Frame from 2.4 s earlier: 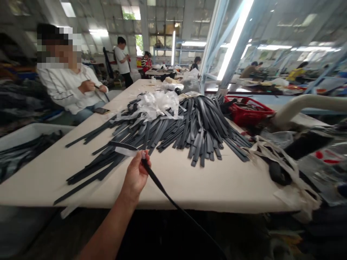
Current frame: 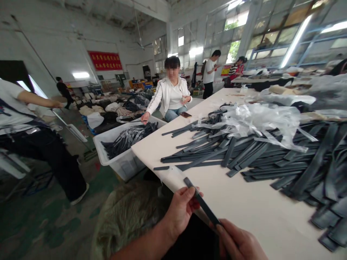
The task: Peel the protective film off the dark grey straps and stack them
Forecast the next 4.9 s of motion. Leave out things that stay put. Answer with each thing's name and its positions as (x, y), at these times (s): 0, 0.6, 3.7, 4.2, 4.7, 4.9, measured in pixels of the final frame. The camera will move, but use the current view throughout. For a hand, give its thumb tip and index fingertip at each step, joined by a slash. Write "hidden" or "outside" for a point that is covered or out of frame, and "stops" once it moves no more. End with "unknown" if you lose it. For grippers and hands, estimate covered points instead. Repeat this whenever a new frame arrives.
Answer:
dark grey strap: (213, 219) (219, 234) outside outside outside outside
clear plastic film sleeve: (179, 178) (200, 189) outside outside outside outside
left hand: (194, 189)/(198, 192) (211, 210)/(217, 217) outside outside outside outside
right hand: (210, 220)/(213, 240) (226, 235)/(226, 253) unknown

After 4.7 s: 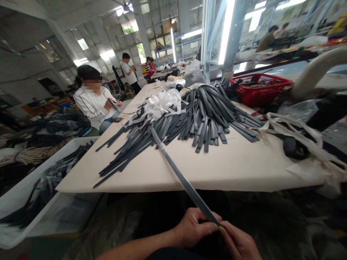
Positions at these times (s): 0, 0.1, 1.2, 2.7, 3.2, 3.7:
dark grey strap: (196, 199) (197, 200) (198, 213) (305, 238) outside outside
clear plastic film sleeve: (184, 183) (183, 182) (194, 208) (305, 238) outside outside
left hand: (221, 231)/(224, 221) (203, 204)/(207, 192) (153, 150)/(158, 147) unknown
right hand: (217, 230)/(214, 234) (218, 228)/(216, 238) (258, 250)/(247, 247) outside unknown

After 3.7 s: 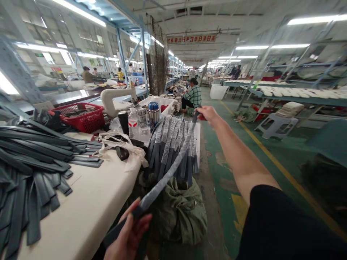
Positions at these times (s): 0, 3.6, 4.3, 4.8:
dark grey strap: hidden (67, 200) (67, 201) outside
right hand: (195, 105)/(194, 108) (64, 205)/(76, 203) (59, 209)/(68, 208) unknown

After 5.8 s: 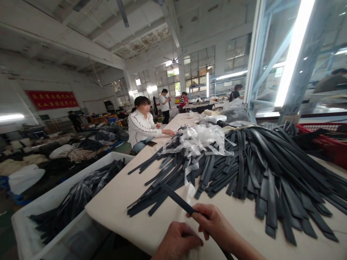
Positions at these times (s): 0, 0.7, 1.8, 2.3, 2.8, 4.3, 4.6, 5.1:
dark grey strap: (203, 222) (213, 215) (216, 216) (214, 210) (211, 205) (226, 217) (232, 244) (236, 251)
clear plastic film sleeve: (190, 194) (198, 183) (198, 183) (198, 183) (198, 183) (202, 199) (186, 184) (183, 183)
left hand: (200, 244)/(202, 245) (184, 207)/(185, 202) (132, 198)/(132, 190) (132, 198)/(133, 191) (132, 181)/(132, 190) (203, 215)/(203, 223) (193, 191)/(194, 195) (192, 188)/(193, 192)
right hand: (192, 214)/(188, 220) (201, 203)/(197, 207) (204, 203)/(204, 207) (207, 205)/(206, 209) (207, 201)/(204, 205) (213, 199)/(207, 199) (230, 240)/outside (232, 247)/outside

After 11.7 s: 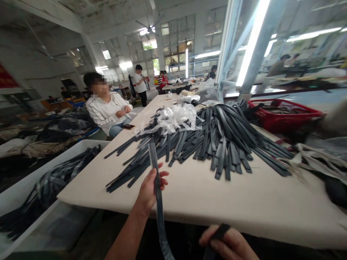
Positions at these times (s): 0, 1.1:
dark grey strap: (164, 242) (194, 244)
clear plastic film sleeve: (161, 220) (194, 248)
left hand: (156, 167)/(161, 164) (199, 199)/(201, 208)
right hand: (210, 239)/(202, 244) (195, 179)/(186, 180)

